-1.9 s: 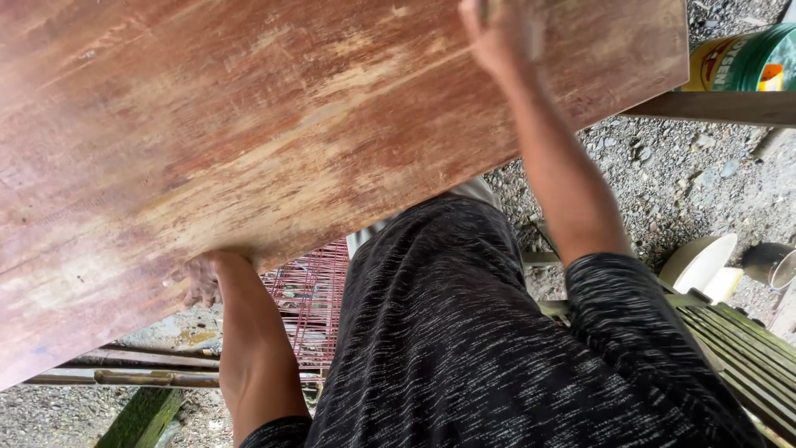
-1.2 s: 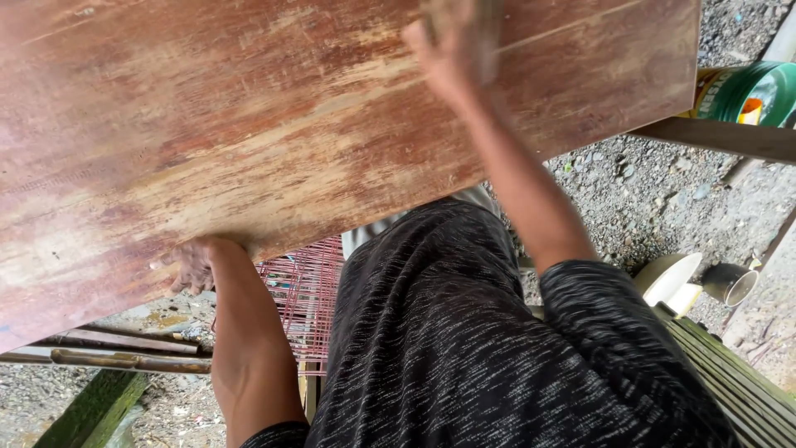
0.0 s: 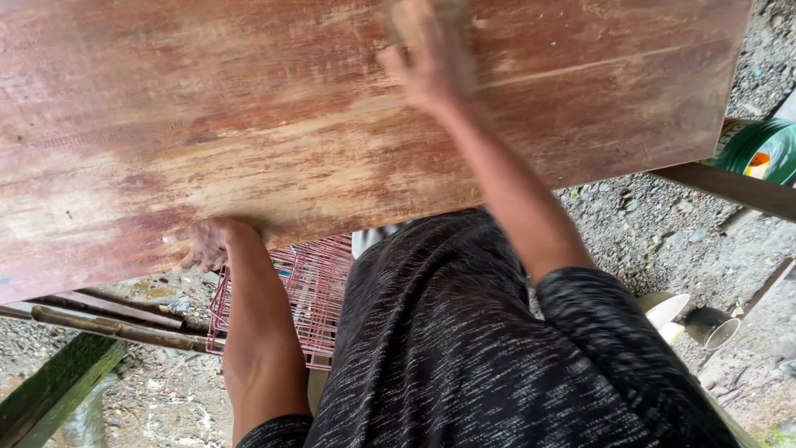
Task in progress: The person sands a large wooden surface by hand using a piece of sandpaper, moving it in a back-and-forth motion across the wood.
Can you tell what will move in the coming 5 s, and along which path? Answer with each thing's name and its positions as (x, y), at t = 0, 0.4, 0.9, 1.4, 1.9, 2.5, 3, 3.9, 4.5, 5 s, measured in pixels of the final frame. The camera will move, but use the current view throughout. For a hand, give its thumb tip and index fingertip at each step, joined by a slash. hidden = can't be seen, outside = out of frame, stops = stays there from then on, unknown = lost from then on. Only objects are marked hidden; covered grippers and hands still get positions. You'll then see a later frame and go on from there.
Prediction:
tan folded sandpaper piece: (430, 17) (516, 1) (340, 16) outside outside (273, 23) outside (196, 9) (94, 22) outside
left hand: (197, 277)/(191, 275) (201, 261)/(192, 269) (198, 244)/(174, 250) (175, 243)/(183, 272) (160, 237)/(176, 270) (152, 233)/(117, 254) (309, 15)/outside (235, 32)/(228, 3) (138, 9)/outside (362, 31)/outside
right hand: (388, 42)/(398, 19) (449, 39)/outside (305, 73)/(314, 16) (268, 62)/(284, 7) (258, 60)/outside (234, 68)/(245, 6) (499, 104)/(550, 85) (525, 111)/(567, 98) stops

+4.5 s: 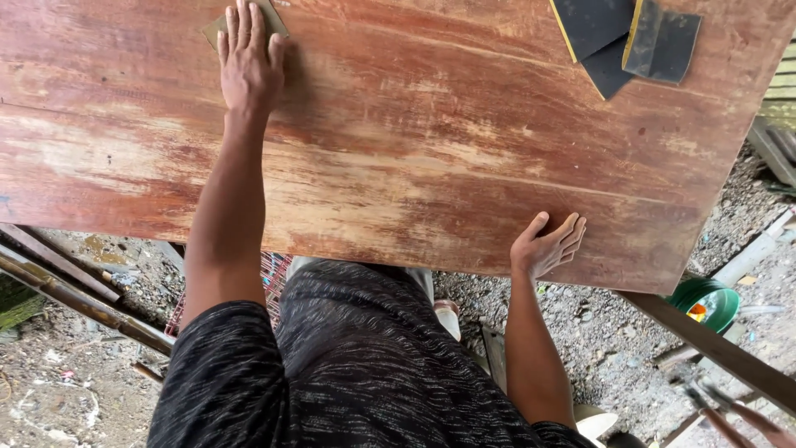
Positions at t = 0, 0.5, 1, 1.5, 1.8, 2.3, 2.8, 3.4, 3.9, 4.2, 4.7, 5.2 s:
tan folded sandpaper piece: (246, 27) (419, 74) (435, 76) (239, 55) (471, 95) (222, 50) (462, 91) (492, 74) (243, 19) (504, 59) (218, 26) (443, 54)
left hand: (287, 33)/(258, 1) (449, 111)/(435, 67) (476, 125)/(452, 81) (290, 57)/(251, 30) (496, 129)/(485, 83) (265, 45)/(223, 23) (477, 122)/(479, 93) (503, 92)/(503, 72) (289, 19)/outside (520, 87)/(524, 47) (257, 30)/(222, 5) (454, 83)/(456, 42)

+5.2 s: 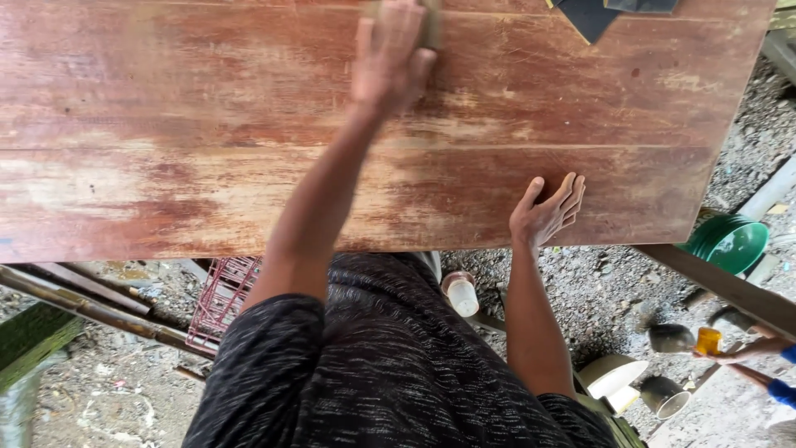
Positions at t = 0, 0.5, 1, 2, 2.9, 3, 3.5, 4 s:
tan folded sandpaper piece: (403, 22) (401, 36) (166, 47) (222, 69) (366, 37) (281, 58) (508, 35) (493, 54)
left hand: (419, 52)/(414, 6) (426, 65)/(404, 15) (208, 43)/(156, 23) (248, 78)/(241, 47) (386, 71)/(397, 34) (313, 83)/(313, 51) (514, 77)/(528, 47) (502, 83)/(519, 56)
right hand: (542, 178)/(575, 173) (544, 176)/(577, 171) (543, 176)/(577, 172) (543, 174)/(576, 170) (548, 176)/(581, 170) (548, 175)/(581, 171) (551, 175)/(586, 171) (551, 191)/(584, 186)

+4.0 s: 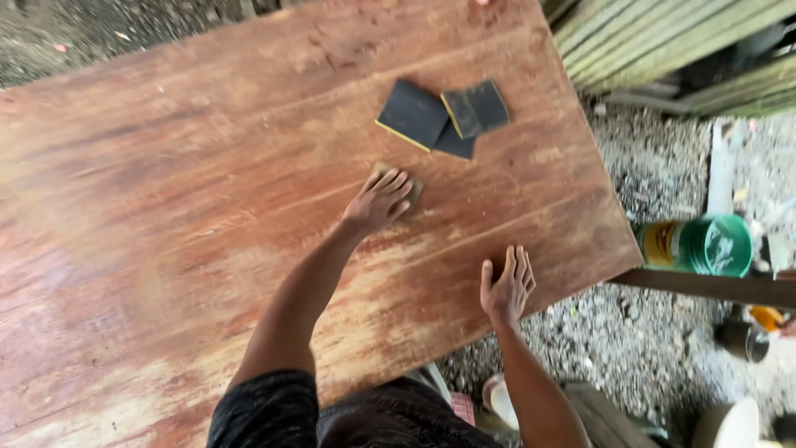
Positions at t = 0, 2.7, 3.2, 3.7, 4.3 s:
tan folded sandpaper piece: (394, 189) (178, 275) (331, 178) (152, 268) (336, 176)
left hand: (410, 204)/(413, 183) (211, 249)/(182, 246) (364, 177)/(346, 155) (187, 243)/(160, 237) (368, 182)/(353, 163)

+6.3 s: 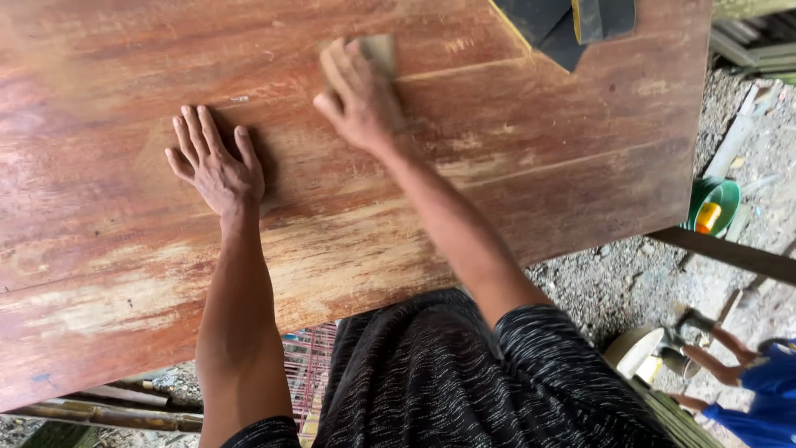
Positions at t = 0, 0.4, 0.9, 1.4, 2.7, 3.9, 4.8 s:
tan folded sandpaper piece: (359, 60) (394, 55) (466, 48) (432, 35) (407, 13) (376, 79) (506, 85)
left hand: (239, 130)/(200, 108) (248, 128)/(200, 104) (254, 126)/(204, 97) (244, 124)/(205, 96) (221, 114)/(194, 93) (222, 112)/(202, 88) (225, 110)/(197, 86)
right hand: (326, 90)/(331, 54) (348, 78)/(370, 37) (417, 51)/(440, 23) (393, 49)/(400, 12) (382, 34)/outside (349, 111)/(350, 86) (450, 96)/(486, 69)

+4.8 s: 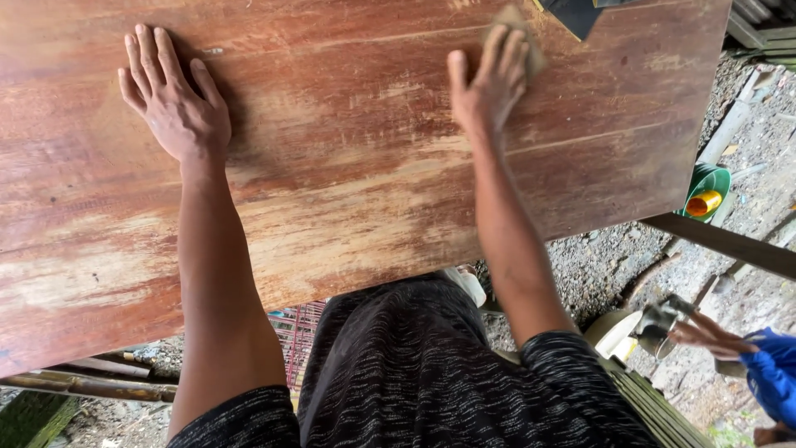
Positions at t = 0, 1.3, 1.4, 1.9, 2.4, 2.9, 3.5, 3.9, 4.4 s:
tan folded sandpaper piece: (514, 45) (509, 29) (447, 25) (514, 40) (408, 33) (308, 72) (333, 70) (514, 53) (479, 51)
right hand: (451, 56)/(492, 27) (470, 39)/(495, 15) (413, 45)/(424, 15) (467, 43)/(509, 17) (377, 60)/(391, 12) (279, 105)/(289, 59) (308, 96)/(315, 53) (470, 45)/(499, 22) (438, 65)/(455, 35)

